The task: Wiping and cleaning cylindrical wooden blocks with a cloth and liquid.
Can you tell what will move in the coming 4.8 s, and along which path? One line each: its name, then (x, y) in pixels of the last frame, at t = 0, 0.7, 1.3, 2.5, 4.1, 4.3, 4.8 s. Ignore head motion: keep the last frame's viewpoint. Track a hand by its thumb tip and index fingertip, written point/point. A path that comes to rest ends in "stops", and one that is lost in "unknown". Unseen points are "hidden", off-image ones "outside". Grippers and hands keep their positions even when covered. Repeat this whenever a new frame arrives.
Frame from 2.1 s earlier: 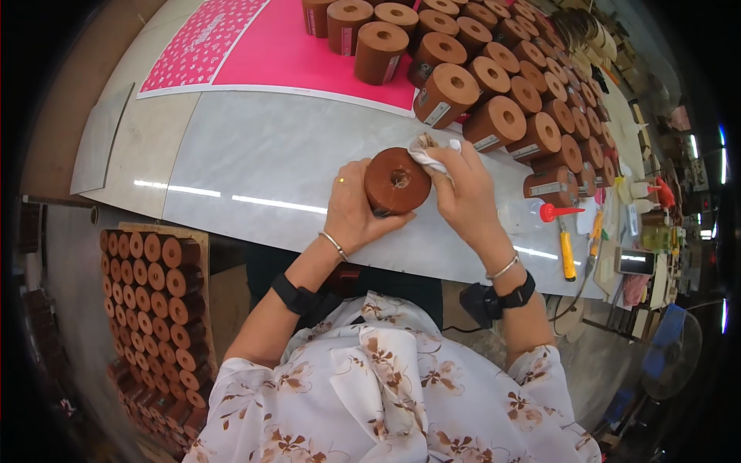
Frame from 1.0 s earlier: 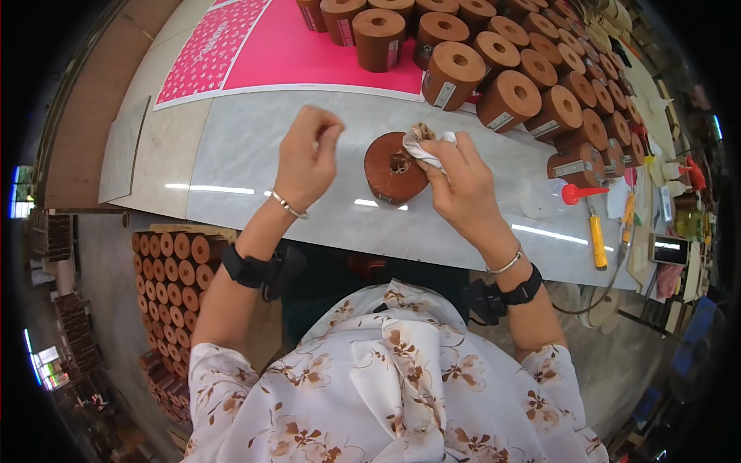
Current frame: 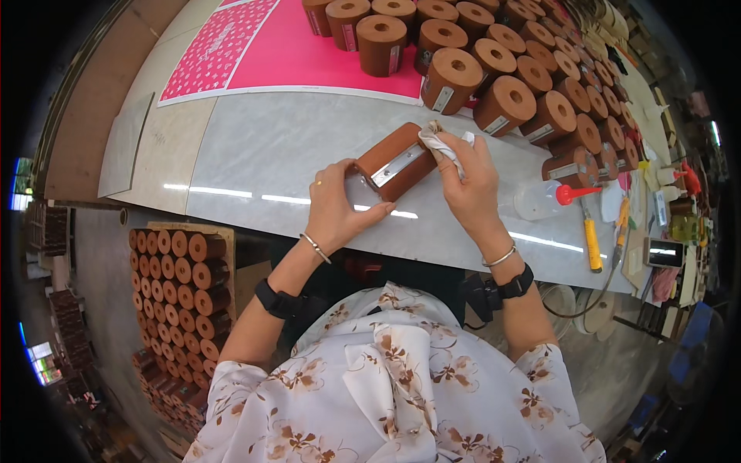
brown wooden cylinder with metal strips: (396, 162) (410, 167) (414, 176) (426, 181) (440, 187) (446, 184) (439, 193)
stained white cloth: (440, 144) (446, 141) (440, 150) (456, 151) (480, 160) (436, 190) (472, 163)
left hand: (387, 206)/(353, 160) (404, 212)/(373, 166) (406, 219)/(384, 173) (424, 227)/(392, 171) (425, 226)/(410, 174) (425, 225)/(410, 173) (421, 231)/(414, 178)
right hand: (438, 155)/(438, 136) (443, 169)/(435, 150) (436, 173)/(432, 155) (457, 174)/(458, 153) (474, 176)/(479, 155) (441, 206)/(440, 182) (463, 188)/(461, 169)

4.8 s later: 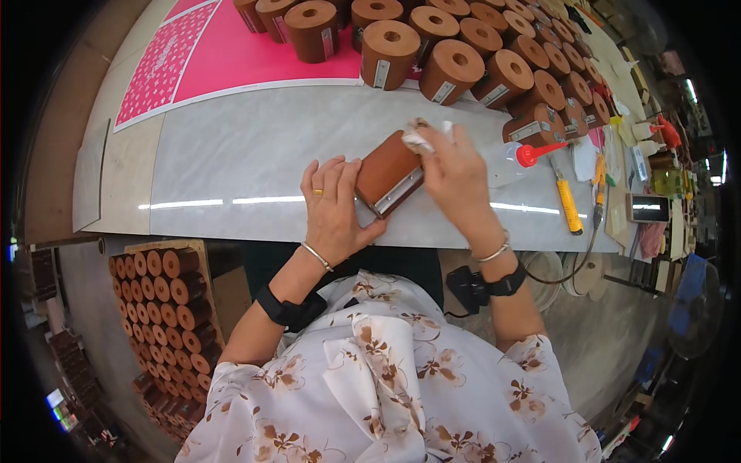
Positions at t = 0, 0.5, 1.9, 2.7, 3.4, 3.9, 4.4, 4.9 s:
brown wooden cylinder with metal strips: (390, 174) (379, 182) (379, 161) (381, 156) (368, 165) (377, 162) (394, 135) (161, 320)
stained white cloth: (420, 137) (434, 150) (383, 167) (355, 173) (353, 127) (389, 137) (436, 202) (347, 211)
left hand: (379, 215)/(360, 162) (358, 220)/(352, 161) (389, 197)/(355, 135) (390, 194)/(356, 137) (387, 194)/(356, 139) (393, 192)/(358, 133) (403, 176)/(361, 128) (170, 320)/(158, 328)
right hand: (414, 164)/(409, 144) (436, 157)/(430, 142) (400, 178)/(380, 153) (374, 190)/(354, 167) (368, 159)/(359, 137) (409, 156)/(391, 136) (439, 206)/(426, 198) (357, 213)/(345, 209)

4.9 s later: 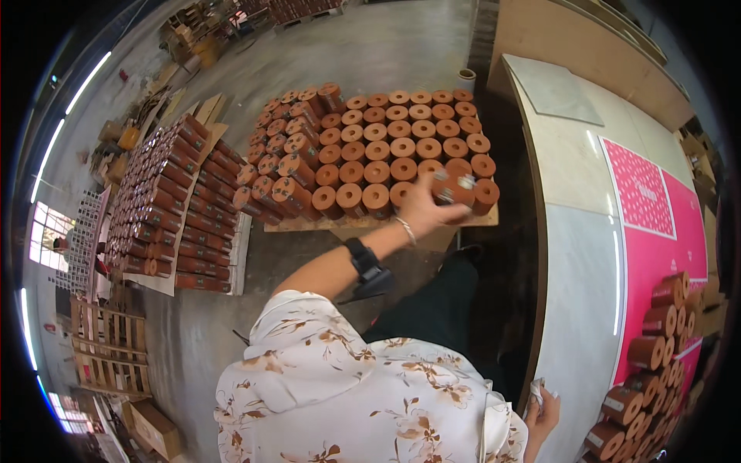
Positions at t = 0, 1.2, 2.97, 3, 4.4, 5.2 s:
brown wooden cylinder with metal strips: (454, 185) (319, 120) (321, 124) (321, 124) (323, 118) (328, 114)
stained white cloth: (537, 391) (515, 360) (499, 349) (499, 347) (501, 333) (501, 329)
left hand: (467, 210)/(446, 179) (331, 112)/(302, 123) (333, 104)/(319, 87) (333, 103)/(319, 87) (330, 114)/(304, 101) (334, 99)/(311, 89)
right hand: (536, 400)/(539, 390) (511, 370)/(517, 359) (497, 353)/(501, 349) (497, 352)/(501, 347) (498, 337)/(498, 329) (500, 333)/(502, 321)

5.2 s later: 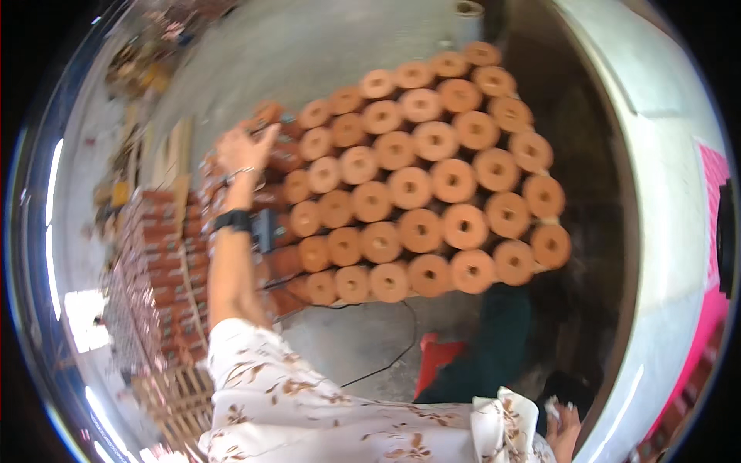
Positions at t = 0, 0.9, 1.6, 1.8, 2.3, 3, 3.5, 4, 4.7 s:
stained white cloth: (552, 410) outside outside outside outside outside outside outside outside
brown wooden cylinder with metal strips: hidden (645, 451) (645, 451) (645, 451) (645, 451) (645, 451) (645, 451) (645, 451) outside
left hand: (275, 130)/(238, 128) (619, 455)/(655, 426) (583, 422)/(574, 416) (462, 365)/(447, 363) (408, 360)/(395, 359) (541, 354)/(538, 346) outside (627, 448)/(660, 416) outside/(622, 437)
right hand: (551, 416)/(555, 399) outside outside outside outside outside outside outside outside

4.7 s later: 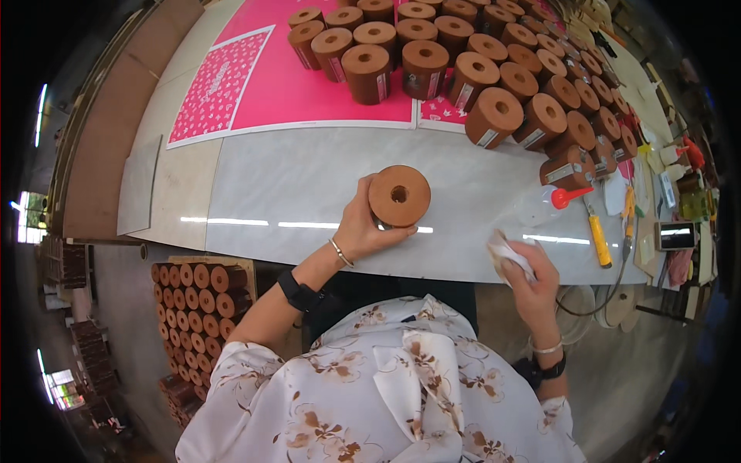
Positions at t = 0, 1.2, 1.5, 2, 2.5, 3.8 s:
stained white cloth: (506, 253) (421, 200) (405, 190) (469, 200) (377, 198) (382, 205)
brown wooden cylinder with metal strips: (398, 198) (403, 211) (396, 207) (397, 193) (400, 186) (411, 189)
left hand: (414, 229)/(388, 174) (414, 242)/(395, 184) (411, 242)/(391, 186) (404, 226)/(375, 181) (395, 228)/(365, 182) (402, 230)/(375, 186)
right hand: (504, 261)/(505, 246) (430, 218)/(414, 201) (426, 214)/(410, 199) (462, 207)/(465, 192) (398, 199)/(391, 184) (398, 214)/(392, 196)

